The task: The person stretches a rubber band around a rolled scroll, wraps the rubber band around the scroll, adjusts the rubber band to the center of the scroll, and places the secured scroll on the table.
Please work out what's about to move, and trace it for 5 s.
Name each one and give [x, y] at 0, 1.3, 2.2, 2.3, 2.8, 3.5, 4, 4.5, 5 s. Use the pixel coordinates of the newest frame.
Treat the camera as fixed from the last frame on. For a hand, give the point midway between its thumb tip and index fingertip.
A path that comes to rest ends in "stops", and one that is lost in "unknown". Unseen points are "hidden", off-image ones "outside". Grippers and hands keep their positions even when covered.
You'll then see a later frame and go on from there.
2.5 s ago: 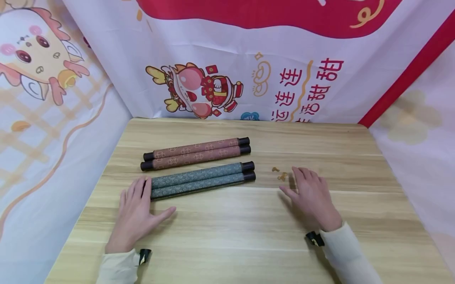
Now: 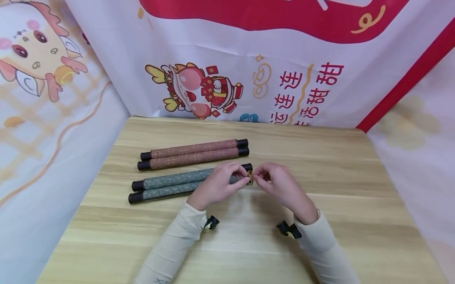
yellow rubber band: [250, 177] [244, 172] [249, 176] [250, 176] [246, 179] [244, 169] [245, 174] [247, 179] [245, 189]
left hand: [246, 178] [235, 173] [244, 182] [244, 183] [238, 178] [214, 166] [230, 174] [239, 180] [243, 185]
right hand: [251, 178] [251, 178] [248, 181] [248, 180] [249, 181] [268, 171] [252, 179] [249, 184] [246, 188]

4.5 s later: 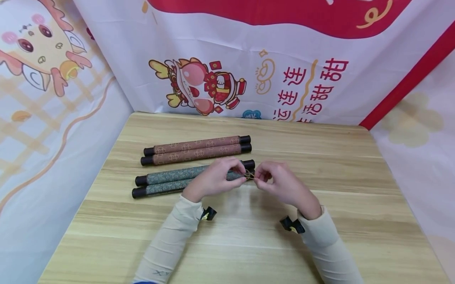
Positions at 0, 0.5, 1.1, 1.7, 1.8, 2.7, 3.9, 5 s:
green patterned scroll: [195, 178] [195, 178] [195, 178] [195, 178] [195, 178] [195, 178] [196, 180] [199, 186]
yellow rubber band: [250, 175] [248, 185] [248, 182] [246, 178] [244, 179] [261, 179] [264, 173] [267, 171]
left hand: [242, 176] [245, 181] [244, 179] [235, 175] [233, 175] [211, 173] [217, 176] [219, 187]
right hand: [252, 180] [249, 184] [244, 182] [248, 180] [249, 179] [258, 176] [263, 173] [265, 169]

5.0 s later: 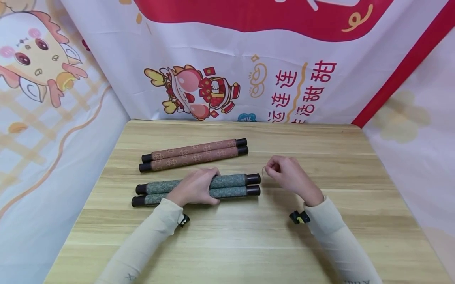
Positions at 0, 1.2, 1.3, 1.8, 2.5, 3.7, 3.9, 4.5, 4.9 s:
green patterned scroll: [198, 189] [205, 184] [204, 184] [207, 183] [214, 192] [219, 195] [220, 195] [217, 188] [218, 188]
yellow rubber band: [264, 172] [258, 164] [258, 163] [260, 161] [262, 174] [263, 176] [259, 179] [260, 169] [259, 170]
left hand: [217, 189] [224, 177] [224, 176] [226, 176] [235, 188] [238, 194] [239, 193] [235, 183] [237, 182]
right hand: [262, 170] [257, 173] [257, 172] [257, 169] [257, 168] [257, 170] [254, 173] [259, 182] [260, 184]

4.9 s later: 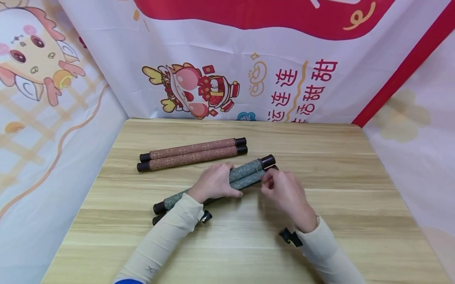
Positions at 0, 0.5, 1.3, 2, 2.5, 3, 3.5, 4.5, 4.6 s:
green patterned scroll: [216, 189] [217, 187] [215, 194] [209, 186] [201, 170] [216, 180] [208, 178] [216, 190] [215, 191]
yellow rubber band: [258, 170] [260, 173] [254, 178] [246, 172] [232, 149] [250, 160] [249, 164] [253, 184] [254, 184]
left hand: [236, 182] [237, 181] [247, 184] [246, 166] [236, 152] [254, 162] [241, 156] [254, 164] [256, 165]
right hand: [259, 185] [260, 189] [248, 169] [243, 191] [250, 195] [234, 195] [258, 199] [265, 164] [262, 164]

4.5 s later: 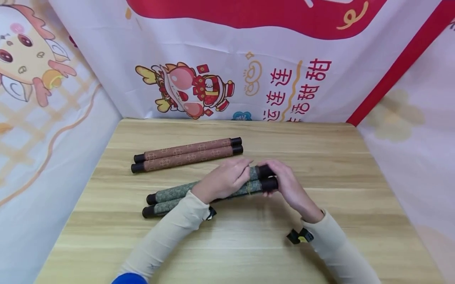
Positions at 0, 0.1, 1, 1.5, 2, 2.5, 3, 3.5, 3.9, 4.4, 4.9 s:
yellow rubber band: [249, 184] [249, 184] [245, 182] [241, 182] [238, 183] [236, 183] hidden hidden hidden hidden [215, 187]
left hand: [249, 165] [252, 165] [257, 178] [247, 181] [258, 178] [240, 182] [260, 175] [247, 178] [225, 186] [222, 185] [211, 186]

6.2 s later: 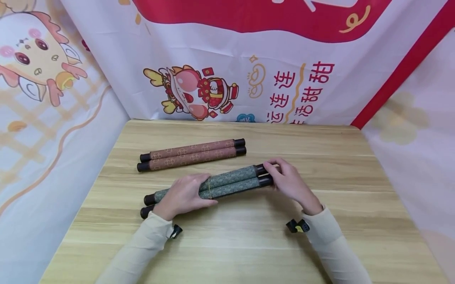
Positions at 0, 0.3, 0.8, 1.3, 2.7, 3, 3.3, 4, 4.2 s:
green patterned scroll: [209, 189] [191, 190] [178, 187] [175, 186] stops
yellow rubber band: [210, 188] [195, 187] [182, 184] [179, 184] hidden [180, 184] stops
yellow rubber band: hidden [271, 170] [271, 170] [271, 170] [266, 168] [260, 168] [254, 170] [248, 175] [248, 175]
left hand: [211, 188] [197, 188] [184, 184] [182, 185] [214, 173] [230, 173] [240, 173] [244, 177] [242, 177]
right hand: [261, 164] [269, 163] [276, 168] [273, 170] [267, 170] [260, 170] [255, 173] [248, 178] [248, 177]

